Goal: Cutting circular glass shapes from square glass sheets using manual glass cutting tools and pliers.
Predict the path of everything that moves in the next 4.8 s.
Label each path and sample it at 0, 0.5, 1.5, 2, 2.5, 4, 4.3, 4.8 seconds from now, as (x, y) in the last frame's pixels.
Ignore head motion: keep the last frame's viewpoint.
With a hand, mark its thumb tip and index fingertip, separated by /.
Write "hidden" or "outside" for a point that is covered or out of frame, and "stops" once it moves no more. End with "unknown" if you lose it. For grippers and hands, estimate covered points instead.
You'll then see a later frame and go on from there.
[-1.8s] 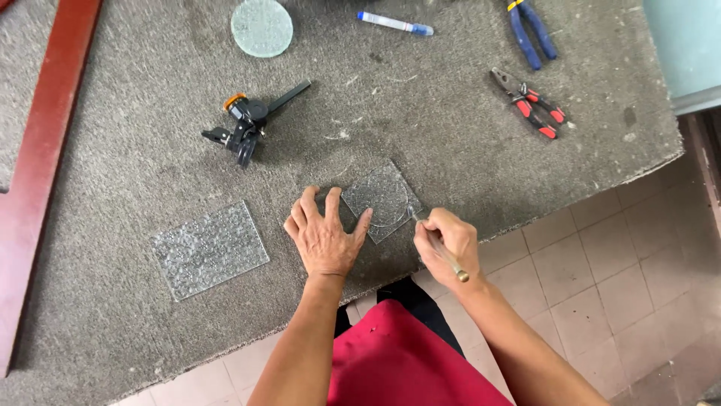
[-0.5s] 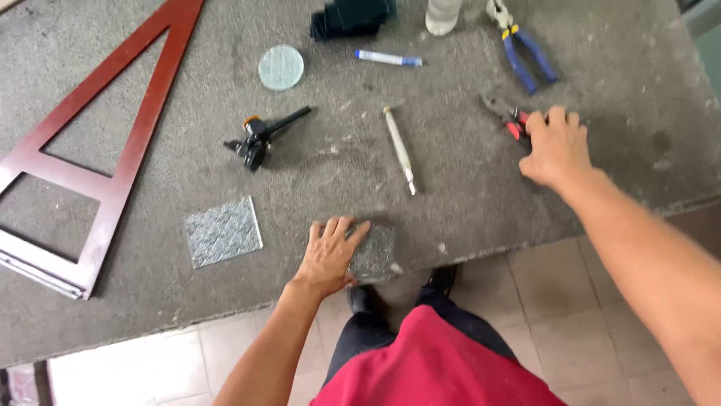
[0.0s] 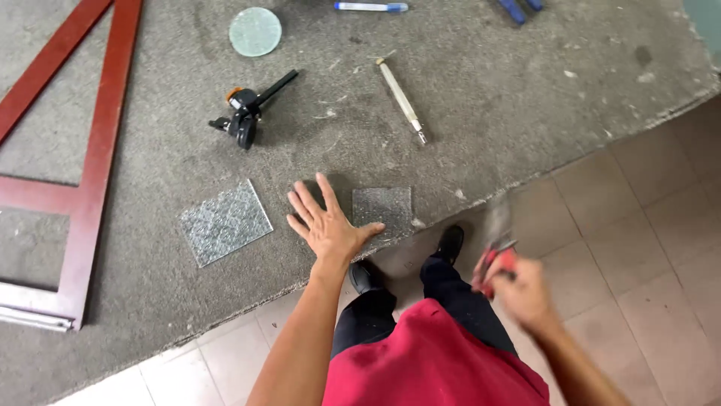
small clear textured glass piece: (383, 213) (384, 210) (386, 218) (391, 222) (393, 215) (404, 224) stops
red and black pliers: (496, 250) (438, 268) (438, 278) (438, 296) (438, 281) (454, 277) (455, 274) (456, 272)
left hand: (382, 228)/(318, 174) (380, 228)/(321, 167) (385, 228)/(337, 193) (382, 220)/(367, 214) (388, 219)/(364, 196) (397, 221)/(379, 185) stops
right hand: (486, 278)/(477, 283) (454, 291)/(443, 290) (441, 292)/(448, 299) (444, 318)/(434, 317) (441, 307)/(433, 304) (452, 305)/(449, 307) (455, 295)/(453, 298) (453, 291)/(452, 293)

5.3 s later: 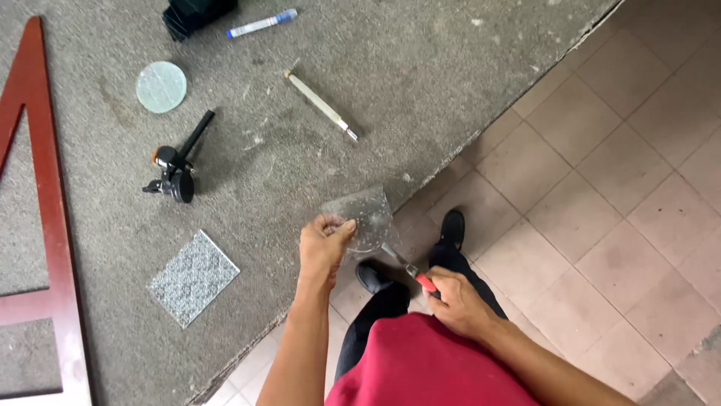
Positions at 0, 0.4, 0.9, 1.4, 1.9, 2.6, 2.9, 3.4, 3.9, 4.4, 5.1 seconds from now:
red and black pliers: (419, 276) (427, 272) (418, 256) (420, 252) (427, 242) (423, 240) (422, 246) (412, 283) (416, 259) (417, 249) (416, 247)
left hand: (355, 226)/(343, 226) (355, 214)/(340, 196) (357, 215)/(328, 184) (358, 216)/(327, 185) (358, 215)/(328, 184) (358, 215)/(328, 184) (357, 214)/(324, 182) (341, 223)/(338, 222) (361, 214)/(326, 181) stops
right hand: (429, 295)/(428, 294) (444, 295)/(435, 296) (434, 278)/(431, 281) (432, 266)/(433, 271) (440, 264)/(439, 268) (433, 252)/(447, 258) (434, 261)/(443, 267) (432, 299)/(419, 300) (433, 283)/(422, 279) (430, 268)/(429, 271) (430, 263)/(434, 270)

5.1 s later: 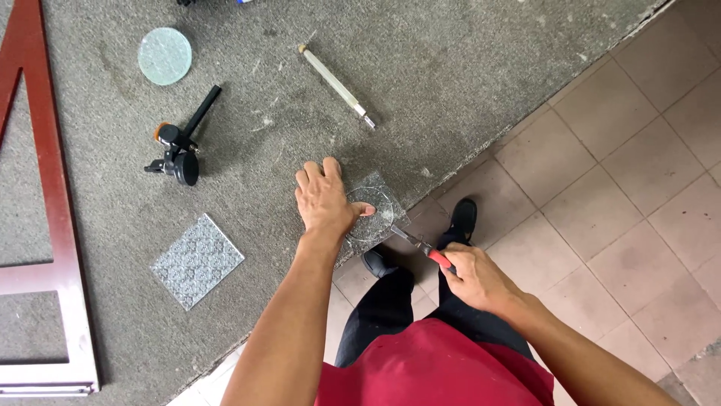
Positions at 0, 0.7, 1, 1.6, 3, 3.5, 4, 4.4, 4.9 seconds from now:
small clear textured glass piece: (368, 212) (349, 208) (325, 201) (325, 199) (320, 203) (325, 197) (329, 191) (337, 197) (391, 243)
pen-style glass cutter with brass end: (337, 86) (337, 86) (337, 86) (339, 84) (367, 234) (416, 240) (459, 246) (488, 250) (475, 293)
red and black pliers: (431, 253) (433, 250) (478, 108) (472, 81) stops
left hand: (370, 212)/(337, 178) (343, 228)/(342, 225) (324, 222)/(323, 224) (317, 243)/(283, 246) (306, 221)/(265, 215) unknown
right hand: (444, 269)/(448, 276) (455, 271)/(437, 261) (493, 134)/(488, 117) (339, 100)/(360, 103) (354, 220)/(359, 223) (486, 136)/(491, 134) (425, 223)/(424, 221) (489, 261)/(490, 247) (489, 294)/(479, 295)

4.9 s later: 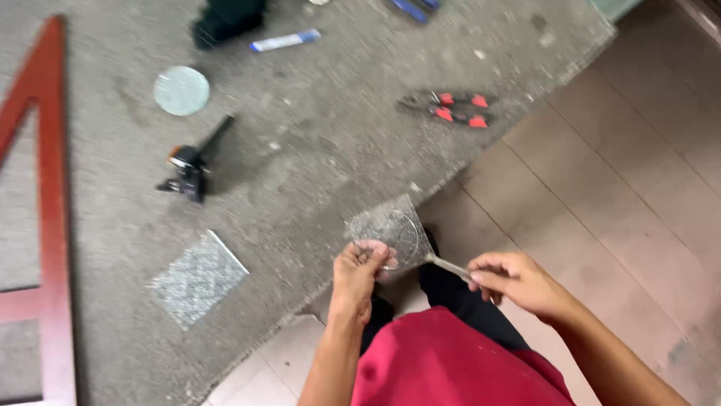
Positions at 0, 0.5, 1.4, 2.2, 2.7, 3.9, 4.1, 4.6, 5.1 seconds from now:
small clear textured glass piece: (389, 236) (428, 261) (457, 270) (475, 285) (470, 278) (443, 261) (445, 260) (424, 267) (208, 136)
pen-style glass cutter with brass end: (464, 274) (512, 296) (553, 295) (570, 277) (561, 284) (568, 303) (557, 302) (523, 262) (413, 167)
left hand: (384, 247)/(378, 247) (422, 273)/(417, 274) (457, 283)/(451, 285) (472, 292)/(466, 293) (478, 278)/(458, 279) (451, 260)/(442, 260) (450, 258)/(447, 261) (426, 274)/(422, 262) (207, 152)/(185, 136)
right hand: (476, 275)/(467, 278) (510, 292)/(505, 298) (549, 294)/(540, 295) (553, 268)/(543, 267) (555, 284)/(543, 279) (555, 304)/(547, 292) (545, 300)/(541, 290) (518, 272)/(514, 252) (432, 185)/(422, 162)

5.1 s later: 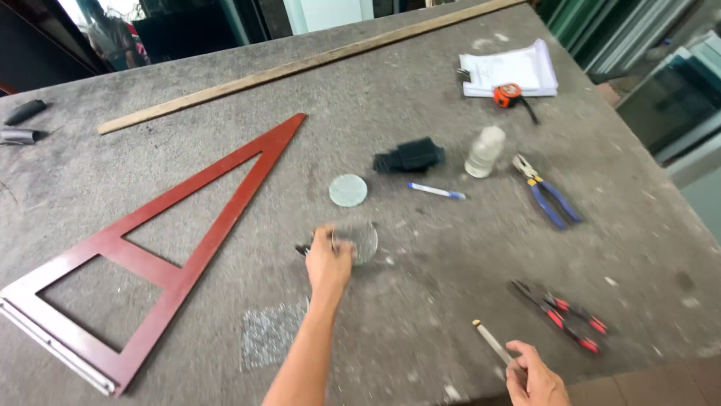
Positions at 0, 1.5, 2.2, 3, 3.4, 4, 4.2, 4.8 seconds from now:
small clear textured glass piece: (354, 240) (347, 189) stops
rectangular patterned glass sheet: (274, 335) (274, 335) (279, 332) (351, 351) (427, 298) (427, 290) stops
pen-style glass cutter with brass end: (502, 353) (619, 295) (554, 274) stops
black circle cutter with orange cap: (308, 248) (308, 248) (308, 248) (329, 245) (453, 258) (449, 303) stops
left hand: (345, 250)/(338, 232) (402, 279)/(387, 263) (265, 343)/(238, 356) (327, 384)/(323, 379) (403, 317)/(400, 313) (441, 329)/(422, 286) (443, 328)/(429, 279) (445, 318)/(426, 282)
right hand: (514, 380)/(512, 351) (606, 321)/(627, 297) (568, 287)/(566, 273) (353, 246)/(359, 243) (477, 278)/(483, 296) (474, 315)/(472, 311) (476, 316)/(476, 315) (474, 305)/(477, 305)

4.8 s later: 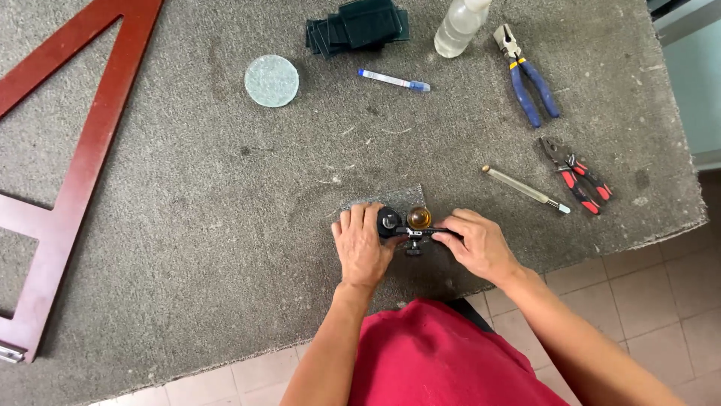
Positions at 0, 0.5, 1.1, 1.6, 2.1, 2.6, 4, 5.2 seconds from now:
black circle cutter with orange cap: (409, 229) (407, 223) (407, 219) (383, 207) (402, 211) (406, 233) (388, 226) (408, 227)
left hand: (404, 244)/(383, 208) (396, 246)/(372, 203) (403, 243)/(377, 206) (391, 240)/(373, 213) (386, 241)/(380, 209) (382, 242)/(383, 208) (390, 239)/(378, 205) (303, 306)/(269, 286)
right hand: (437, 234)/(441, 232) (465, 212)/(462, 209) (462, 191)/(460, 188) (363, 147)/(356, 130) (434, 156)/(435, 145) (463, 248)/(460, 251) (375, 220)/(384, 212) (474, 224)/(476, 222)

